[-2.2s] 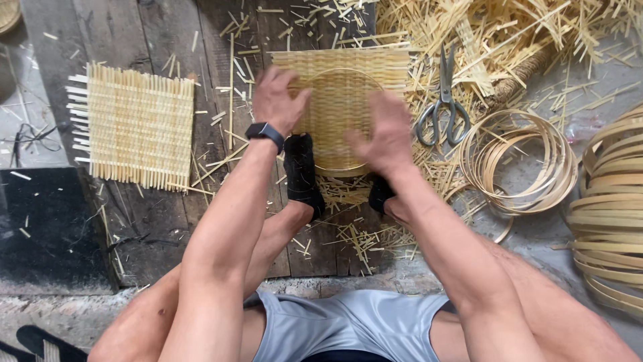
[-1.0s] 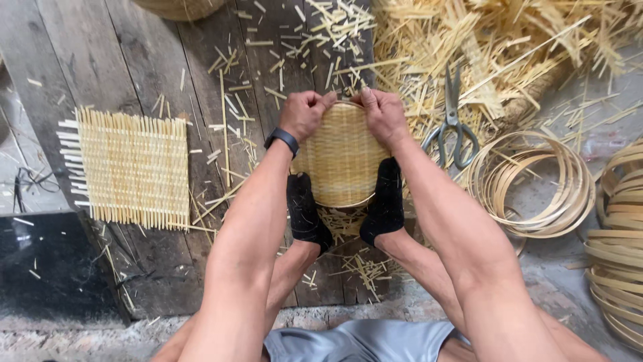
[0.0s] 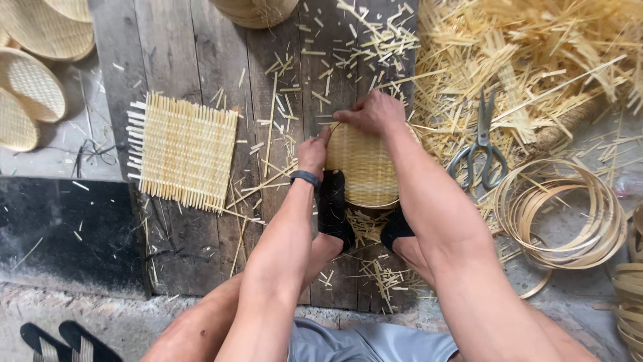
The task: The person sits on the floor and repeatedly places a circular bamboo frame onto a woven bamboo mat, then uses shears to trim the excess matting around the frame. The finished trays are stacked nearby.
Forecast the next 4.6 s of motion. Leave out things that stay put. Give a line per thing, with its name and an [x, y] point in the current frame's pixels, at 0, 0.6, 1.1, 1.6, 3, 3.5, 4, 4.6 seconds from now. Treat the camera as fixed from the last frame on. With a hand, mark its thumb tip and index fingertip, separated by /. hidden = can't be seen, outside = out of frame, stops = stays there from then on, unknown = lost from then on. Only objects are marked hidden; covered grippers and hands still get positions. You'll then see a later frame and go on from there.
woven bamboo mat: [364, 163] [388, 178] [363, 169] [367, 164] [378, 181] [380, 184] [375, 178] [371, 184]
bamboo hoop: [364, 163] [388, 178] [360, 172] [362, 169] [380, 178] [380, 184] [376, 178] [372, 184]
round wooden mold with handle: hidden [384, 184] [360, 171] [363, 168] [381, 178] [381, 184] [377, 178] [373, 183]
metal shears: [481, 144] [481, 144] [467, 136] [460, 162] [428, 160] [420, 160] [423, 157] [420, 161]
left hand: [325, 128]/[328, 138] [394, 165]/[390, 142] [338, 209]/[345, 184] [383, 187]/[353, 142] [386, 205]/[395, 156] [374, 208]/[404, 165] [395, 196]/[387, 157] [373, 211]/[397, 183]
right hand: [336, 120]/[353, 116] [623, 278]/[632, 265] [450, 177]/[462, 165] [454, 191]/[454, 187] [444, 176]/[462, 168] [440, 175]/[458, 164] [436, 174]/[459, 162] [440, 169]/[458, 173]

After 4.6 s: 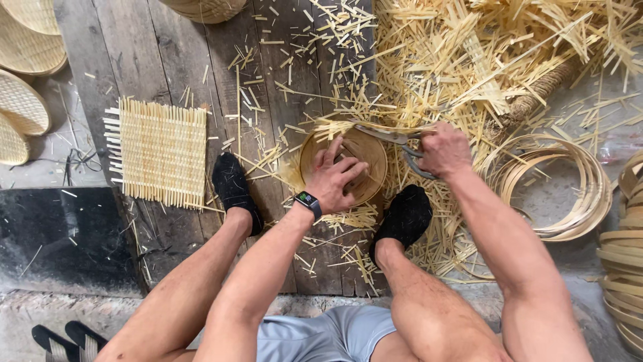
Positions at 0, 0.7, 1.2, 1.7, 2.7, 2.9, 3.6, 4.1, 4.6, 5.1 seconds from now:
woven bamboo mat: [342, 166] [340, 159] [345, 158] [347, 163] [344, 168] [341, 168] [334, 158] [333, 154] [343, 169] [350, 173]
bamboo hoop: [343, 166] [341, 159] [346, 158] [348, 164] [344, 168] [341, 168] [334, 158] [333, 154] [343, 169] [350, 173]
round wooden mold with handle: [344, 165] [342, 158] [347, 157] [348, 164] [344, 168] [342, 168] [334, 158] [333, 154] [342, 170] [348, 176]
metal shears: [404, 141] [404, 139] [409, 138] [399, 138] [400, 148] [412, 152] [461, 160] [478, 84] [438, 118] [435, 119]
pile of bamboo offcuts: [487, 55] [487, 55] [487, 55] [487, 55] [487, 55] [487, 55] [487, 55] [506, 25] [521, 42] [521, 42]
left hand: [346, 192]/[367, 163] [365, 176]/[322, 134] [360, 184]/[347, 132] [347, 195]/[364, 145] [356, 195]/[366, 159] [346, 200]/[362, 169] [352, 178]/[351, 144] [358, 166]/[341, 131] [345, 135]/[333, 117] [363, 142]/[356, 130]
right hand: [419, 146]/[437, 150] [413, 152]/[430, 137] [416, 149]/[435, 137] [416, 146]/[430, 137] [414, 140]/[424, 138] [423, 148]/[432, 145] [454, 175]/[474, 183] [468, 97]/[496, 105] [435, 146]/[458, 128] [385, 162]/[388, 162]

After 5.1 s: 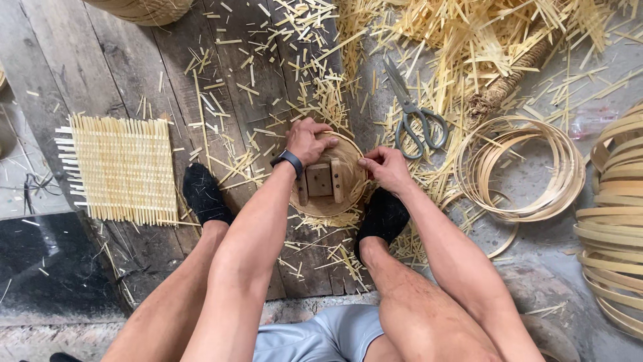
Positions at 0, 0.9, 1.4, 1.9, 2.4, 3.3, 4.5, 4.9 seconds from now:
woven bamboo mat: [327, 175] [320, 177] [322, 154] [321, 149] [322, 145] [288, 150] hidden hidden
bamboo hoop: [327, 175] [320, 177] [322, 154] [321, 149] [322, 145] [288, 150] hidden hidden
round wooden mold with handle: [325, 178] [319, 178] [321, 154] [320, 148] [334, 157] [416, 129] [418, 132] [419, 134]
left hand: [337, 142]/[329, 130] [285, 165]/[276, 161] [299, 189]/[305, 187] [298, 180]/[304, 179] [300, 175]/[300, 147] [269, 130]/[247, 117] outside outside
right hand: [361, 160]/[365, 160] [355, 179]/[360, 173] [354, 179]/[351, 183] [352, 170]/[354, 172] [342, 159]/[327, 151] [399, 142]/[439, 102] [399, 145]/[434, 109] [399, 146]/[435, 110]

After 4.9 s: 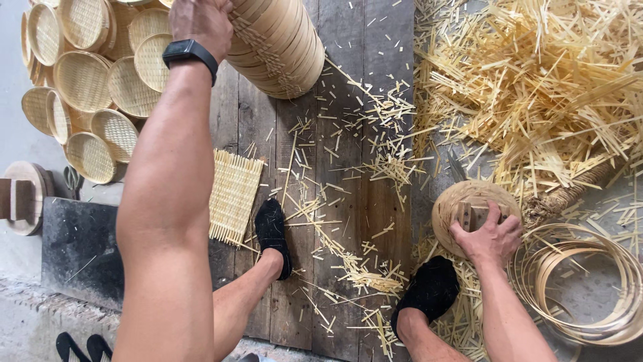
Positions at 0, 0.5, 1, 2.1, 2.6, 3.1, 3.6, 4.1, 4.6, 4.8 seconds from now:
round wooden mold with handle: [475, 219] [477, 219] [390, 213] [368, 214] [368, 214] hidden hidden hidden hidden hidden
woven bamboo mat: [233, 197] [233, 197] [233, 197] [202, 179] [282, 185] [359, 199] [382, 197] [383, 221] stops
bamboo hoop: hidden hidden hidden hidden hidden hidden hidden hidden [627, 304] outside
left hand: [225, 4]/[226, 8] [232, 26]/outside [352, 201]/[351, 193] [213, 187]/[214, 184] [304, 220]/[314, 213] [332, 205]/[319, 190] [341, 203]/[331, 190] [317, 190]/[292, 178] [324, 205]/[308, 188] [355, 220]/[345, 199]
right hand: [454, 226]/[493, 202] [456, 227]/[496, 202] [441, 208]/[416, 201] [419, 232]/[410, 234] [445, 218]/[421, 214] [405, 214]/[411, 210] [462, 220]/[477, 212] [636, 313]/outside outside outside

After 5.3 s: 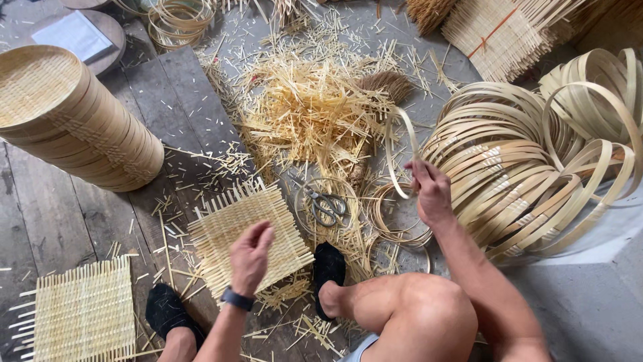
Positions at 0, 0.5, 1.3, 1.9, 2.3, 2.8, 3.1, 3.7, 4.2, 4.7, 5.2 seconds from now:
woven bamboo mat: [250, 241] [250, 241] [250, 241] [250, 241] [250, 241] [250, 241] [250, 241] [250, 241] [255, 211] [262, 214] [265, 213]
bamboo hoop: [402, 153] [283, 205] [254, 220] [241, 219] [248, 231] [253, 229] [261, 229] [258, 232] [262, 226] [265, 223] [267, 223]
left hand: [270, 231]/[270, 221] [201, 198]/[228, 190] [190, 205]/[196, 222] [194, 229]/[193, 227] [211, 248]/[209, 242] [217, 247]/[213, 245] [224, 245]/[219, 244] [224, 246]/[218, 243] [246, 200]/[243, 190] [248, 190]/[247, 188] [249, 188]/[248, 186]
right hand: [415, 164]/[404, 169] [323, 161]/[311, 169] [293, 169]/[297, 191] [279, 204]/[280, 196] [279, 216]/[282, 210] [284, 213]/[286, 208] [292, 212]/[295, 208] [293, 214]/[295, 209] [262, 270]/[246, 232] [258, 263]/[246, 231] [257, 263]/[247, 231]

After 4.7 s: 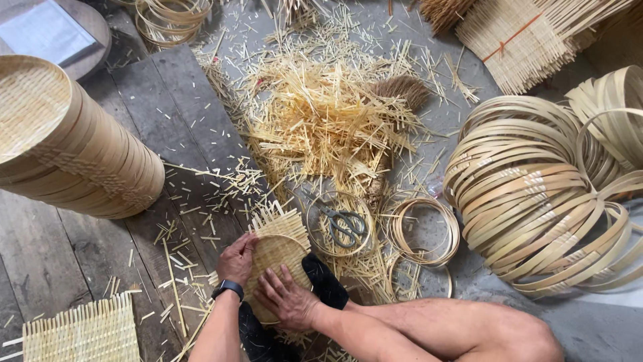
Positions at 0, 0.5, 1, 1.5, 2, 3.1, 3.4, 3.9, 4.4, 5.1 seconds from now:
metal shears: [339, 219] [339, 219] [339, 219] [339, 219] [339, 219] [339, 219] [339, 219] [339, 219] [325, 223] [335, 254]
woven bamboo mat: [273, 267] [277, 266] [278, 271] [272, 278] [273, 284] [278, 272] [275, 284] [268, 284] [272, 271] [272, 270]
thin bamboo hoop: [340, 224] [340, 224] [340, 224] [340, 224] [340, 224] [340, 224] [331, 232] [341, 216] [390, 200] [390, 200]
left hand: [254, 239]/[252, 234] [256, 237]/[254, 232] [251, 236]/[252, 234] [249, 236]/[246, 246] [233, 248]/[222, 246] [270, 263]/[257, 250] [280, 316]/[284, 305] [294, 293]/[255, 274] [294, 289]/[266, 252] [290, 282]/[248, 255]
right hand: [273, 325]/[257, 290] [272, 326]/[258, 289] [265, 239]/[261, 230] [264, 227]/[274, 239] [233, 243]/[237, 240] [385, 231]/[389, 225] [367, 255]/[368, 248] [358, 245]/[356, 248] [340, 247]/[344, 229] [334, 266]/[342, 249]

